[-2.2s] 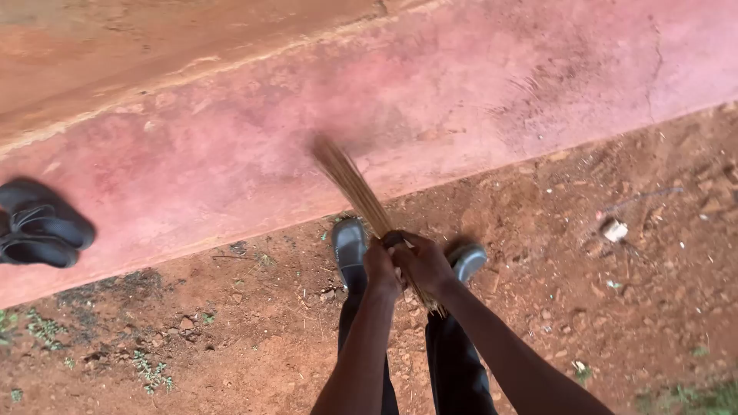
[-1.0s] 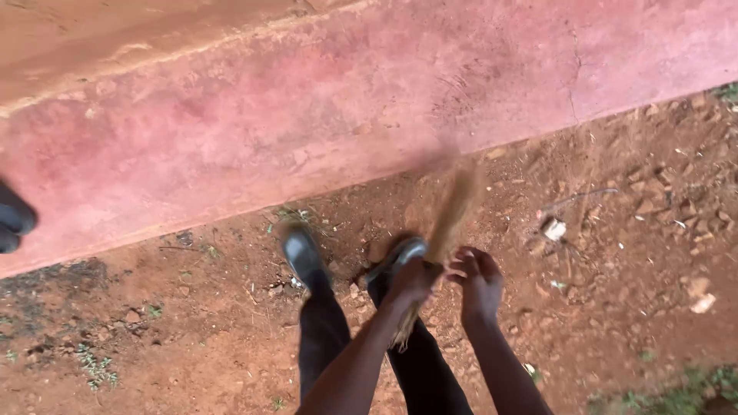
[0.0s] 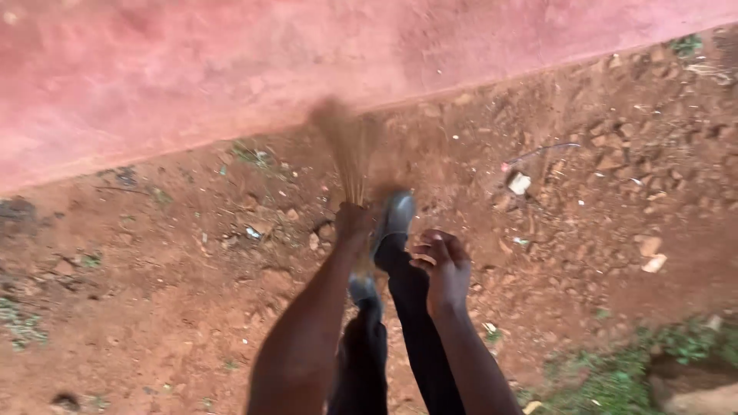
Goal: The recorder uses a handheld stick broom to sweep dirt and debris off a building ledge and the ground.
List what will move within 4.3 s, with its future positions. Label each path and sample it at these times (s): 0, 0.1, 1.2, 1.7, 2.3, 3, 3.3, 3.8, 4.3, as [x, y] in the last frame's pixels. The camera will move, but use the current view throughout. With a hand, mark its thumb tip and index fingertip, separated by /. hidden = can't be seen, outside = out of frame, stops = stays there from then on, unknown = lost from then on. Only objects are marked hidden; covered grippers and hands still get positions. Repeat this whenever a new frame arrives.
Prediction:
straw stick hand broom: [352, 190] [386, 198] [457, 160] [419, 160] [425, 143] [476, 141] [407, 136] [398, 120] [379, 122]
left hand: [367, 203]/[351, 207] [378, 218]/[362, 213] [463, 196]/[445, 174] [442, 186]/[411, 168] [447, 161]/[411, 153] [472, 186]/[457, 140] [434, 163]/[391, 150] [428, 147]/[388, 130] [419, 149]/[378, 130]
right hand: [437, 240]/[430, 235] [445, 242]/[437, 240] [527, 179]/[512, 181] [534, 174]/[521, 173] [549, 164]/[538, 164] [551, 161]/[537, 162] [554, 162]/[541, 162] [545, 140]/[532, 139] [510, 147]/[497, 147]

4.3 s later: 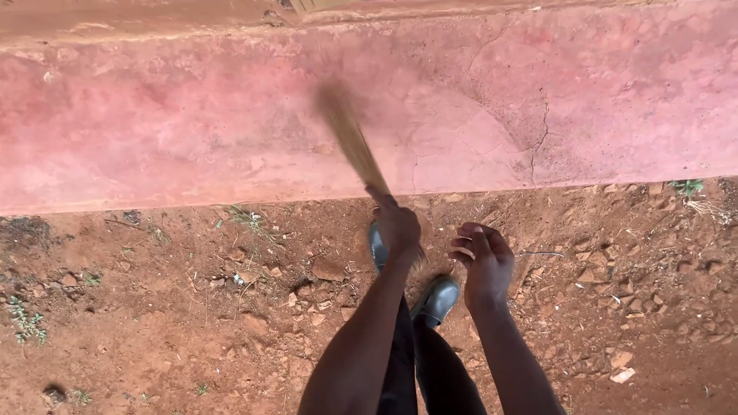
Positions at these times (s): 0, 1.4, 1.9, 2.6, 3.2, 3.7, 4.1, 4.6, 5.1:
straw stick hand broom: [372, 175] [411, 121] [340, 138] [424, 184] [443, 169] [430, 203] [491, 205] [542, 256] [562, 293]
left hand: [402, 208]/[370, 182] [412, 165]/[406, 121] [353, 177]/[334, 151] [395, 213]/[398, 215] [411, 197]/[425, 201] [408, 210]/[425, 222] [413, 226]/[429, 233] [424, 230]/[426, 244] [431, 255]/[433, 264]
right hand: [478, 231]/[467, 227] [487, 226]/[471, 225] [447, 218]/[433, 219] [435, 224]/[432, 230] [452, 198]/[448, 211] [436, 242]/[431, 250] [482, 252]/[473, 256] [521, 287]/[518, 286] [529, 309]/[536, 320]

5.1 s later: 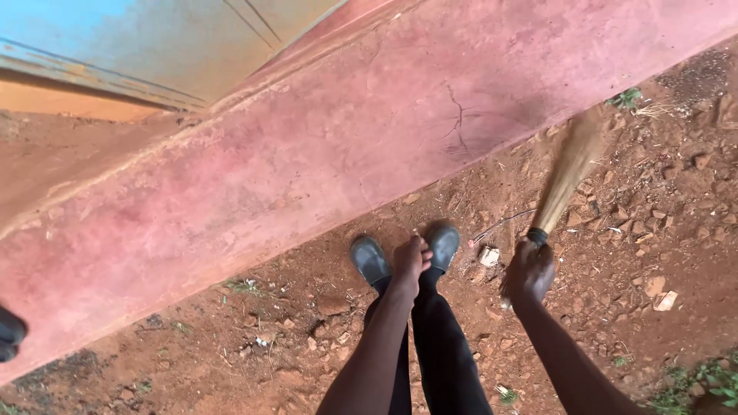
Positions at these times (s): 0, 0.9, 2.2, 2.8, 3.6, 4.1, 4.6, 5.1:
straw stick hand broom: [549, 213] [529, 226] [515, 185] [481, 191] [383, 196] [380, 174] [439, 179] [466, 188]
left hand: [415, 236]/[424, 243] [474, 247]/[482, 254] [461, 233]/[485, 234] [452, 233]/[472, 232] [407, 205]/[419, 208] [405, 185]/[398, 193] [458, 194]/[444, 188] [465, 202]/[448, 187]
right hand: [525, 243]/[539, 250] [527, 258]/[525, 265] [511, 218]/[510, 205] [507, 216]/[505, 199] [444, 229]/[439, 216] [502, 204]/[496, 195] [507, 201]/[496, 197] [496, 201]/[486, 197]

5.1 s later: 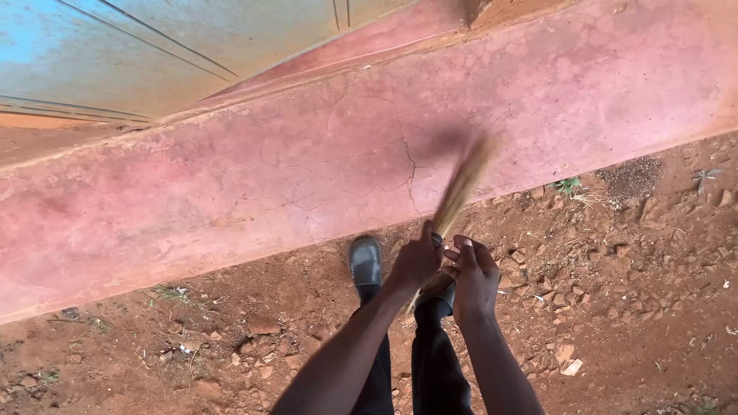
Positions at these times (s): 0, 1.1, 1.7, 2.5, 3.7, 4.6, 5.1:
straw stick hand broom: [441, 225] [478, 163] [432, 175] [479, 264] [455, 227] [489, 187] [444, 168]
left hand: [437, 238]/[424, 220] [477, 192]/[464, 158] [447, 201]/[422, 180] [471, 294]/[459, 259] [454, 257]/[469, 259] [402, 226]/[418, 229] [423, 228]/[437, 230]
right hand: [467, 243]/[458, 237] [528, 248]/[515, 243] [537, 253]/[522, 247] [517, 266]/[506, 261] [460, 256]/[464, 252] [489, 211]/[485, 219] [453, 184]/[451, 192]

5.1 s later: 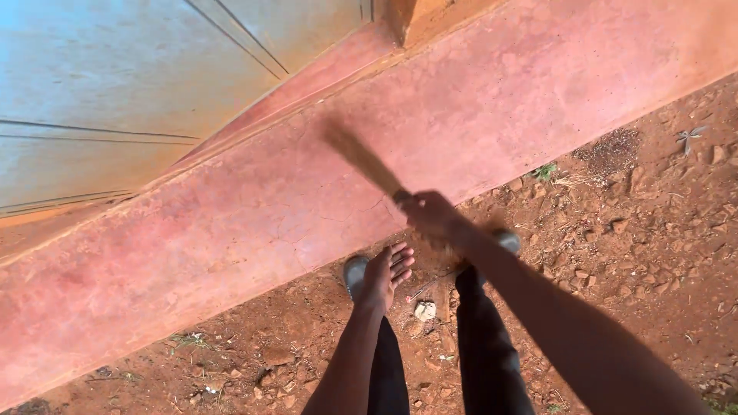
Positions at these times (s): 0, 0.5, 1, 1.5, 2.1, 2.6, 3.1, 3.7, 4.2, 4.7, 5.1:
straw stick hand broom: [392, 188] [439, 181] [484, 208] [472, 242] [524, 252] [512, 234] [459, 242] [486, 218] [456, 204] [497, 198] [364, 187]
left hand: [385, 248]/[402, 246] [424, 242]/[439, 240] [449, 231]/[462, 233] [453, 244]/[462, 247] [448, 256]/[461, 264] [444, 256]/[458, 266] [439, 250]/[454, 262] [434, 248]/[453, 256] [436, 247]/[456, 252] [451, 228]/[463, 236] [395, 195]/[356, 194]
right hand: [402, 204]/[405, 210] [456, 202]/[448, 194] [499, 242]/[490, 234] [484, 275]/[480, 264] [530, 282]/[523, 279] [516, 266]/[510, 259] [478, 273]/[472, 263] [493, 246]/[481, 241] [471, 229]/[462, 225] [498, 229]/[500, 226] [454, 221]/[444, 208]

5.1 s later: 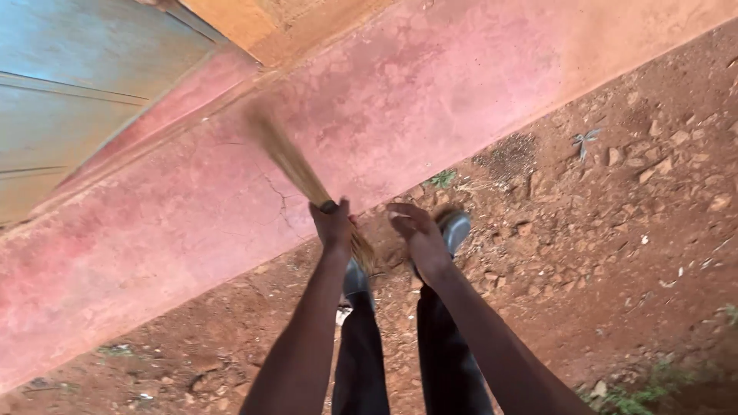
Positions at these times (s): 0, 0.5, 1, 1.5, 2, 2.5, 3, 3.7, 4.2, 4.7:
straw stick hand broom: [317, 193] [448, 164] [428, 140] [456, 202] [440, 200] [404, 198] [307, 182] [419, 154] [411, 166] [403, 142]
left hand: [346, 199]/[312, 200] [445, 196]/[437, 154] [437, 168]/[428, 152] [451, 218]/[446, 209] [439, 215]/[427, 212] [412, 225]/[389, 203] [326, 172]/[306, 184] [443, 183]/[418, 162] [433, 187]/[401, 171] [428, 167]/[394, 150]
right hand: [389, 222]/[383, 210] [496, 188]/[487, 187] [502, 170]/[490, 173] [498, 184]/[485, 184] [506, 202]/[493, 201] [506, 203]/[490, 206] [500, 205]/[483, 207] [508, 204]/[491, 206] [521, 210]/[502, 211] [536, 205]/[516, 206]

